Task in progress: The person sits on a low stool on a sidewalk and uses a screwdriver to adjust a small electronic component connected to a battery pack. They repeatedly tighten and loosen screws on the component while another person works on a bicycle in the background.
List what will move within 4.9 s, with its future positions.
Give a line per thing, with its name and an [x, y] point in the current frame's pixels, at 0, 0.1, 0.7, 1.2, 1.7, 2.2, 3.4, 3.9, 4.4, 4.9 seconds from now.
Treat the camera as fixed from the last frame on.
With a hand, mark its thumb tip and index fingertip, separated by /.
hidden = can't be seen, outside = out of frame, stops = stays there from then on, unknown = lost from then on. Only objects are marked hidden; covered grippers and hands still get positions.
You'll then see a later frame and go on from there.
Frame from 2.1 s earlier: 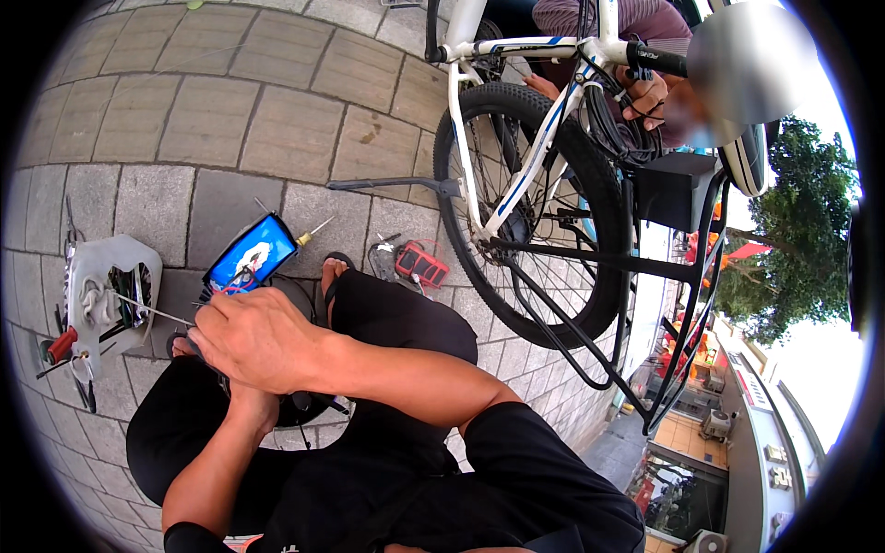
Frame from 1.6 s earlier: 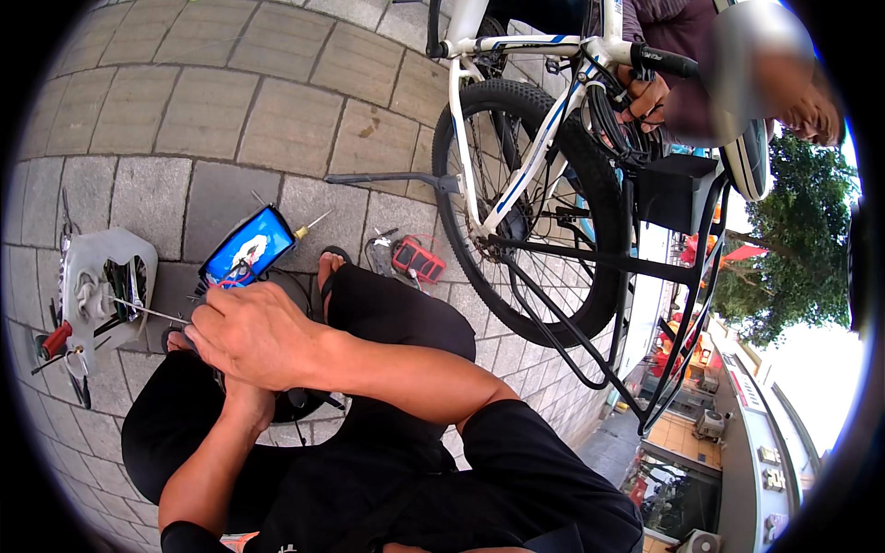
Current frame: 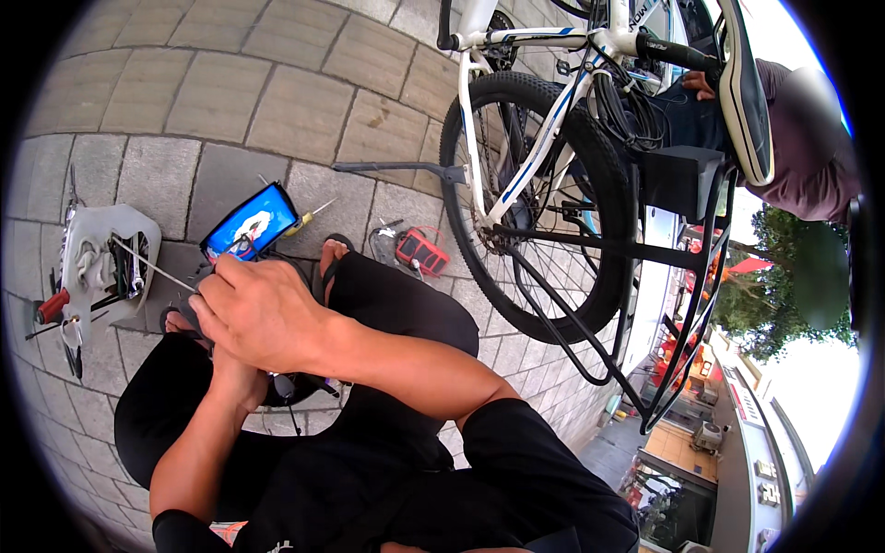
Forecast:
long screwdriver with brown handle: [182, 285] [189, 283] [335, 419] [305, 425] [307, 423] [309, 417] stops
small metal and white lock switch with red wires: hidden hidden [260, 311] [262, 318] [267, 325] stops
left hand: [247, 304]/[262, 294] [248, 300]/[263, 290] [245, 273]/[259, 288] [249, 277]/[261, 291] [251, 284]/[264, 299] [257, 293]/[269, 305] stops
right hand: [208, 306]/[225, 295] [213, 306]/[229, 297] [330, 426]/[336, 434] [308, 438]/[313, 448] [307, 436]/[317, 447] [313, 429]/[331, 443] [291, 372]/[293, 385] [294, 376]/[304, 386] [299, 381]/[301, 396] [297, 373]/[299, 390]

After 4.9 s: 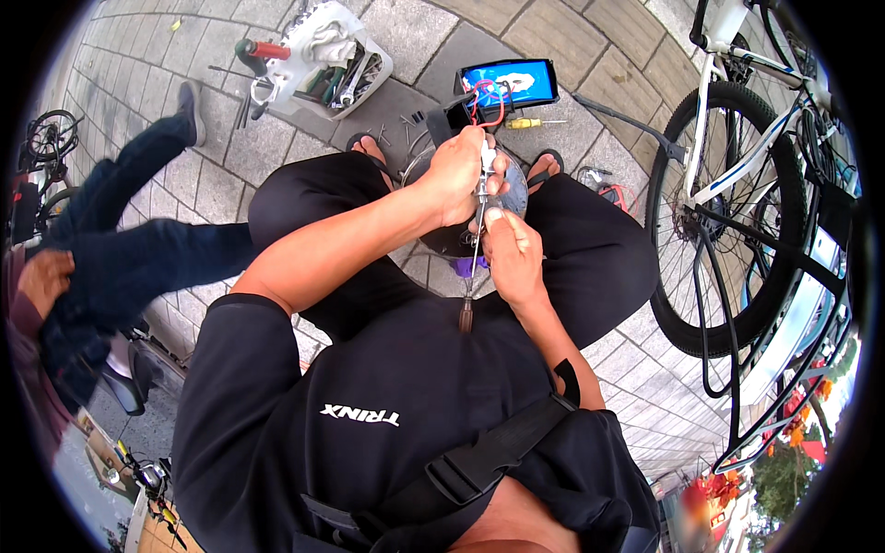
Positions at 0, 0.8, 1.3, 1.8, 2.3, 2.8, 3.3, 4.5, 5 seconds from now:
long screwdriver with brown handle: [473, 264] [475, 260] [469, 262] [470, 258] [466, 262] [467, 264] [470, 268] [466, 273] [459, 276]
right hand: [489, 217]/[478, 235] [492, 211]/[487, 232] [487, 207]/[485, 223] [484, 218]/[484, 229] [486, 223]/[476, 230] [480, 230]/[467, 242] [482, 232]/[469, 238] [463, 269]/[465, 286] [457, 261]/[455, 276]

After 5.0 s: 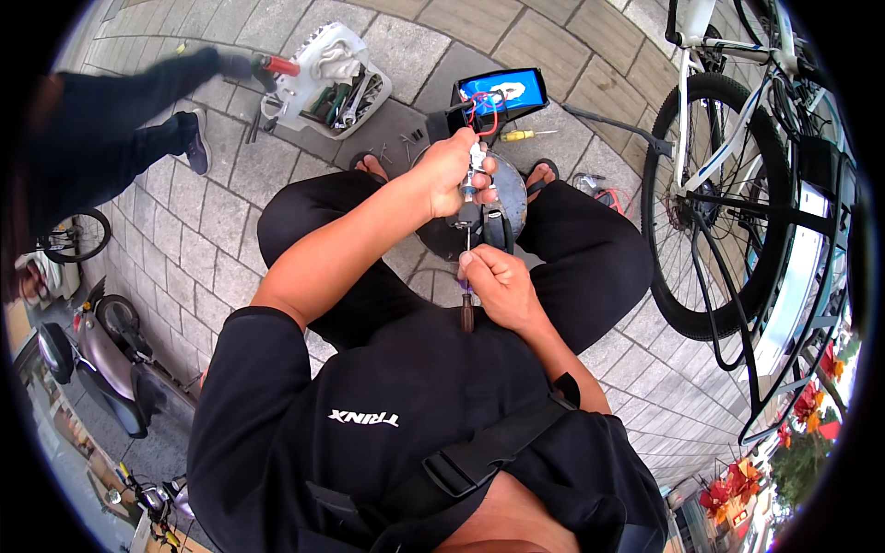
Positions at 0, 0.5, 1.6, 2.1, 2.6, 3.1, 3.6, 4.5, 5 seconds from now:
right hand: [464, 259]/[464, 275] [470, 264]/[472, 283] [471, 220]/[493, 238] [480, 262]/[480, 288] [466, 257]/[465, 282] [464, 259]/[462, 286] [463, 261]/[462, 289] [480, 225]/[478, 244] [489, 221]/[481, 236]

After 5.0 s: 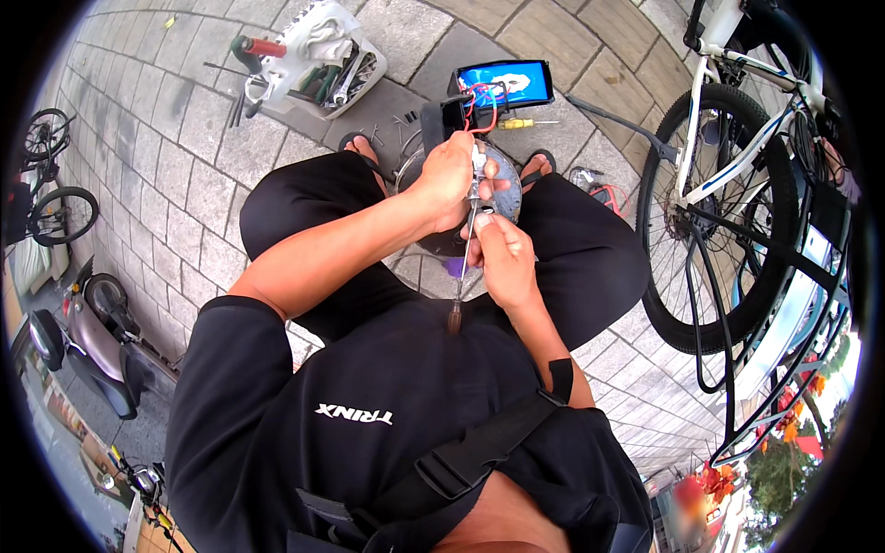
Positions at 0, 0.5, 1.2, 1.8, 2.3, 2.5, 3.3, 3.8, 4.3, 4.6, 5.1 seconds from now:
right hand: [480, 222]/[470, 236] [475, 222]/[467, 233] [468, 224]/[451, 235] [472, 231]/[456, 243] [472, 231]/[461, 237] [476, 225]/[464, 234] [479, 217]/[469, 232] [479, 222]/[471, 234] [477, 219]/[466, 232] [475, 218]/[466, 229] [471, 224]/[462, 242]

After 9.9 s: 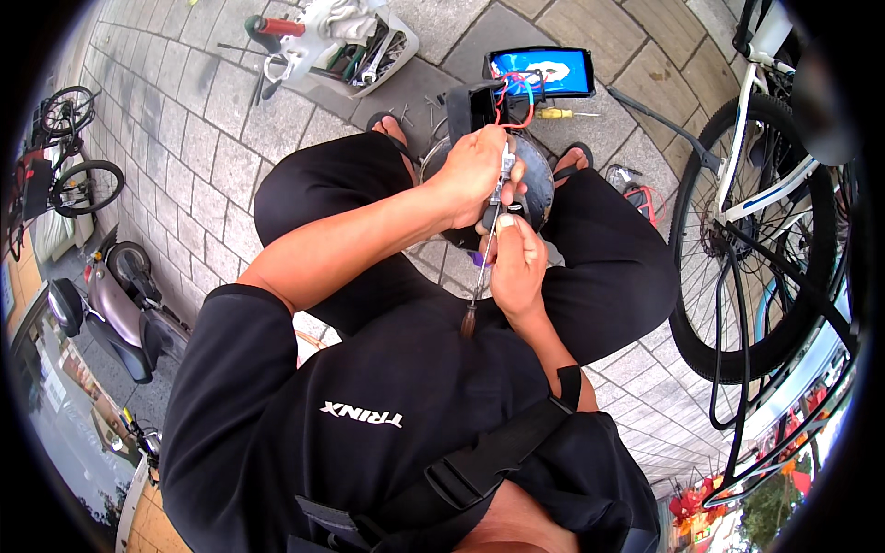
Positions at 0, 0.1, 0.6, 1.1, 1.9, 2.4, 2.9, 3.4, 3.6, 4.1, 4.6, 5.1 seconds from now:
long screwdriver with brown handle: [481, 272] [482, 271] [482, 271] [480, 272] [480, 273] [487, 270] [529, 250] hidden hidden hidden hidden hidden
small metal and white lock switch with red wires: [506, 169] [508, 167] [505, 166] [506, 166] [508, 166] [512, 155] [522, 149] [518, 155] [513, 152] [506, 161] [512, 161] [487, 162]
left hand: [505, 135]/[516, 151] [506, 134]/[518, 150] [502, 135]/[515, 151] [504, 135]/[515, 152] [506, 131]/[519, 149] [513, 115]/[518, 138] [529, 107]/[533, 126] [524, 103]/[535, 129] [510, 92]/[532, 127] [499, 96]/[533, 133] [517, 171]/[498, 182] [470, 244]/[457, 229]
right hand: [503, 222]/[493, 235] [505, 220]/[496, 230] [502, 222]/[494, 234] [502, 219]/[493, 230] [503, 219]/[493, 234] [505, 230]/[482, 243] [544, 215]/[532, 229] [508, 181]/[523, 190] [502, 190]/[521, 193] [522, 180]/[526, 165] [518, 175]/[538, 169] [506, 174]/[526, 168]

